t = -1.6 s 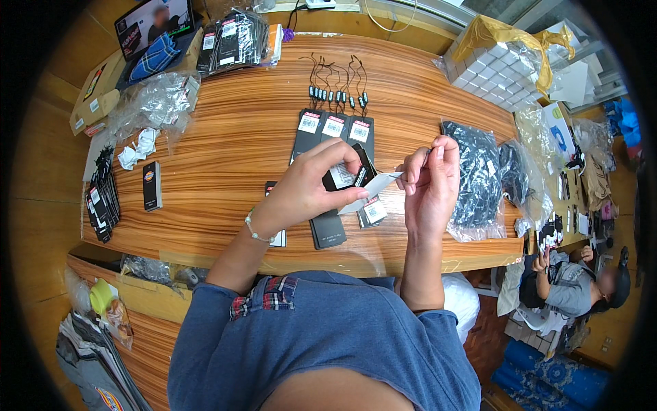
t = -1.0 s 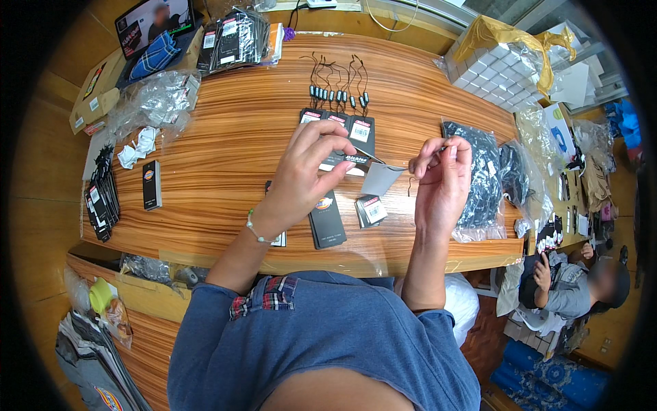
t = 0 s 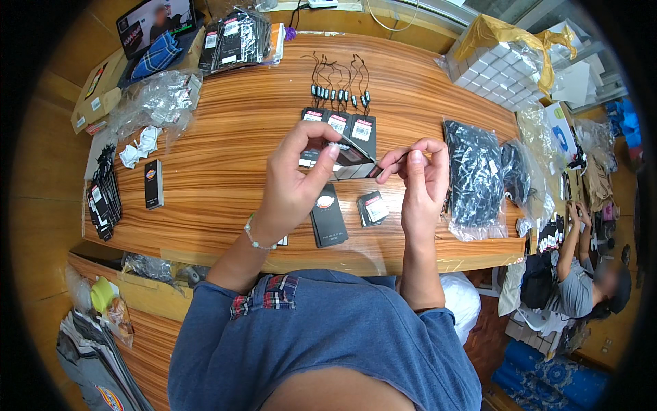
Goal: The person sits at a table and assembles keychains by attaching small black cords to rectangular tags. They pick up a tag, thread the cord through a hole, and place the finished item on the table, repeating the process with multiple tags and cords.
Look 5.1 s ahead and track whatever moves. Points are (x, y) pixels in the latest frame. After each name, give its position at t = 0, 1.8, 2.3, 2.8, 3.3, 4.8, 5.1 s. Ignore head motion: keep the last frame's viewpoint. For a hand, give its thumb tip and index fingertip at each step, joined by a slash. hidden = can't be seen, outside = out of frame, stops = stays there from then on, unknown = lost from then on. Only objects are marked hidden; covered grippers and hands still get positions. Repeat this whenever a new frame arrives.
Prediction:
black hang tag set with barcode: (349, 154) (359, 198) (363, 208) (341, 206) (362, 223) (366, 139) (363, 143)
black cord with plastic seal: (397, 160) (373, 186) (369, 195) (369, 190) (405, 158) (387, 89) (365, 96)
left hand: (336, 150)/(334, 140) (343, 188)/(351, 189) (344, 193)/(358, 193) (352, 186)/(361, 181) (368, 199)/(371, 170) (364, 132)/(363, 114) (357, 136)/(352, 107)
right hand: (415, 150)/(411, 148) (377, 194)/(388, 170) (374, 194)/(383, 176) (368, 188)/(359, 175) (413, 160)/(398, 156) (423, 35)/(412, 35) (376, 46)/(370, 50)

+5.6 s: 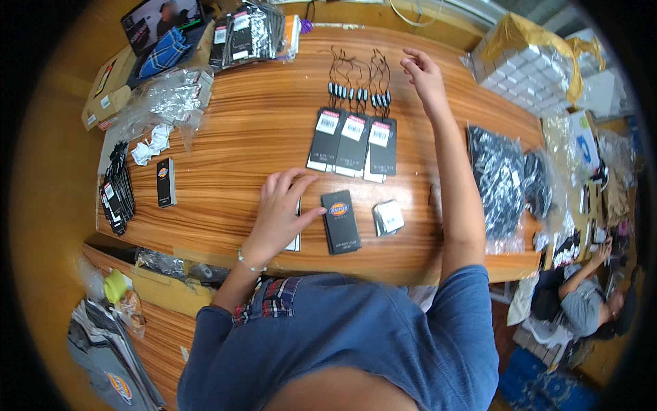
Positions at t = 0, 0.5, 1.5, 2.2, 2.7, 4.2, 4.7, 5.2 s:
black hang tag set with barcode: (341, 221) (343, 224) (360, 240) (371, 233) (373, 235) (412, 254) (411, 212) (415, 209)
black cord with plastic seal: hidden hidden hidden (445, 205) (446, 205) (424, 233) (460, 219) (427, 204)
left hand: (321, 211)/(314, 176) (338, 229)/(332, 190) (346, 226)/(345, 220) (356, 224)/(356, 204) (361, 228)/(364, 208) (405, 248)/(417, 245) (399, 205)/(407, 192) (405, 202)/(409, 182)
right hand: (403, 59)/(402, 53) (396, 223)/(396, 201) (367, 228)/(379, 209) (448, 215)/(453, 216) (449, 214)/(452, 214) (486, 246)/(488, 227) (462, 219)/(467, 206) (426, 210)/(432, 208)

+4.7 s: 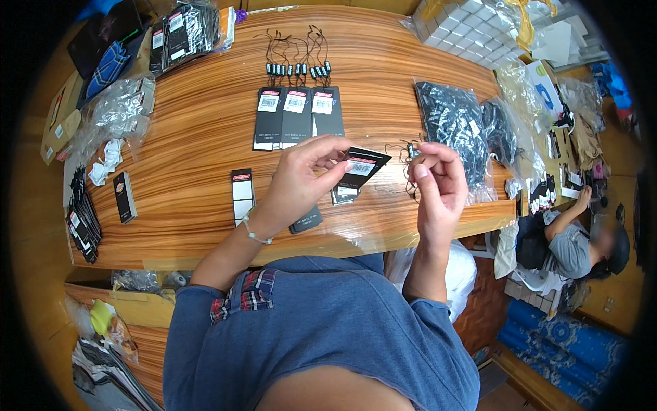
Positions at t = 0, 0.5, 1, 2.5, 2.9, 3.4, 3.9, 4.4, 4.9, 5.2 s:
black hang tag set with barcode: (360, 167) (362, 163) (360, 163) (341, 184) (366, 189) (359, 207) (327, 208) (328, 202) (333, 200) (329, 205)
black cord with plastic seal: (415, 166) (378, 159) (373, 157) (357, 177) (354, 184) (352, 207) (349, 178) (345, 168) (349, 162) (345, 169)
long white label tag: (242, 196) (242, 196) (242, 196) (242, 196) (242, 196) (240, 207) (313, 183) (321, 177) (334, 170) (262, 150)
left hand: (348, 166)/(354, 151) (354, 162)/(354, 140) (357, 163)/(356, 147) (339, 182)/(346, 174) (254, 188)/(246, 151) (249, 194)/(247, 169) (331, 182)/(327, 169) (331, 184)/(330, 168) (332, 182)/(337, 171) (323, 187)/(332, 176)
right hand: (417, 166)/(420, 151) (378, 165)/(383, 161) (375, 161)/(383, 156) (453, 150)/(453, 145) (424, 174)/(435, 147) (426, 193)/(445, 164) (350, 183)/(363, 171) (349, 174)/(360, 165) (352, 171)/(357, 153) (354, 168)/(349, 165)

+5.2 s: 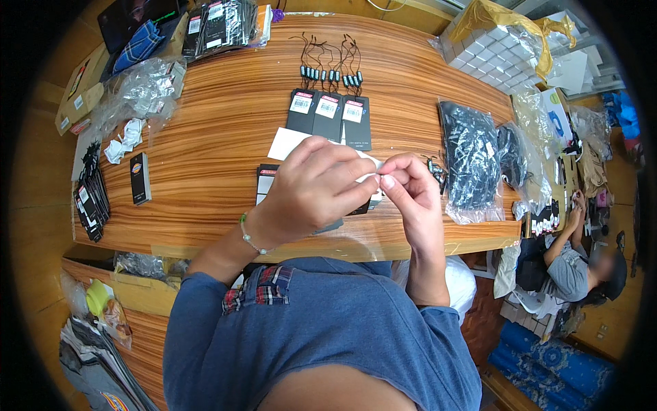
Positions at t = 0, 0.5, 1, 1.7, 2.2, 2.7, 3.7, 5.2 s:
black hang tag set with barcode: (360, 208) (355, 216) (365, 184) (361, 208) (358, 188) (360, 175) (365, 187) (343, 207)
black cord with plastic seal: (379, 176) (390, 173) (393, 168) (387, 162) (366, 182) (363, 167) (376, 169) (377, 166)
long white label tag: (308, 147) (331, 147) (318, 147) (352, 171) hidden hidden hidden hidden
left hand: (359, 190)/(369, 181) (363, 194)/(378, 184) (346, 181)/(356, 172) (372, 184)/(372, 165) (359, 169)/(367, 162) (363, 176)/(363, 163) (366, 174)/(370, 160) (366, 181)/(373, 128)
right hand: (387, 175)/(383, 173) (394, 169)/(393, 173) (463, 155)/(453, 155) (438, 144)/(426, 145) (451, 139)/(440, 137) (456, 149)/(452, 146) (389, 172)/(399, 155) (377, 175)/(371, 169)

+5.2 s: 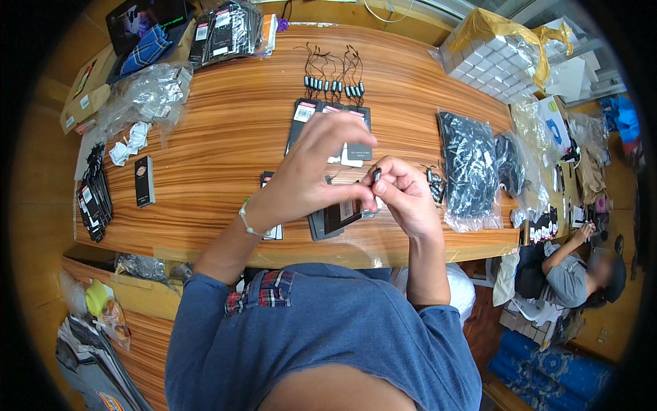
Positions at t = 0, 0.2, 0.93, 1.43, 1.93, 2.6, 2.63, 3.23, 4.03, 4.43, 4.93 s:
black hang tag set with barcode: (344, 214) (359, 204) (327, 220) (300, 127) stops
black cord with plastic seal: (377, 175) (399, 165) (383, 170) (319, 64) (319, 71) (312, 81) stops
long white label tag: hidden hidden (293, 236) (287, 152) stops
black hang tag set with barcode: (323, 221) (323, 221) (323, 221) (323, 221) (323, 221) (323, 221) (323, 221) (318, 205) (346, 207) (359, 207) (370, 209)
left hand: (366, 189)/(373, 138) (366, 213)/(375, 169) (341, 214)/(358, 169) (301, 113)/(303, 95) (301, 116)/(302, 97) (295, 141)/(289, 115) (292, 142)/(286, 116) (314, 211)/(311, 181) (316, 202)/(318, 196) (327, 203)/(328, 196) (340, 207)/(342, 203)
right hand: (377, 183)/(371, 177) (401, 172)/(390, 169) (433, 119)/(422, 134) (374, 4)/(364, 8) (344, 13)/(337, 21) (313, 32)/(312, 41) (314, 33)/(314, 40) (374, 196)/(377, 179) (340, 210)/(346, 192) (384, 199)/(387, 188) (438, 200)/(440, 195)

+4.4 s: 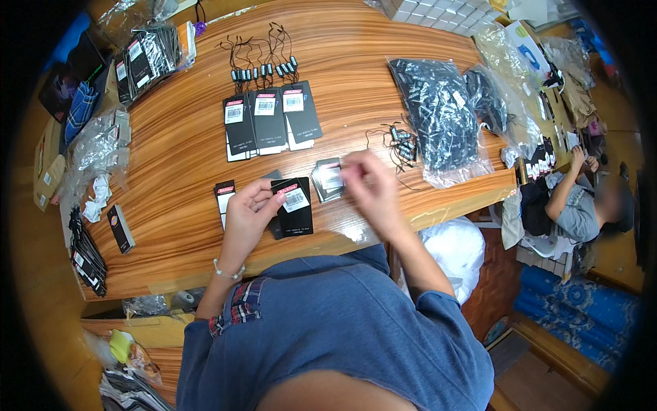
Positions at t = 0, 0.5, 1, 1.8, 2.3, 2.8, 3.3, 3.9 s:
black hang tag set with barcode: (294, 207) (308, 208) (308, 207) (323, 205) (369, 196) (374, 205) (353, 184) (332, 158)
black cord with plastic seal: hidden (407, 153) (414, 143) (404, 148) (420, 160) (382, 177) (362, 160) (356, 155)
left hand: (283, 198)/(284, 189) (297, 198)/(300, 192) (299, 197)/(301, 191) (316, 194)/(317, 187) (366, 189)/(369, 184) (375, 203)/(377, 194) (354, 180)/(357, 169) (327, 154)/(321, 138)
right hand: (344, 176)/(345, 162) (412, 157)/(413, 151) (417, 147)/(417, 128) (412, 154)/(415, 148) (431, 160)/(432, 156) (439, 162)/(432, 156) (437, 163)/(443, 154) (356, 157)/(362, 142)

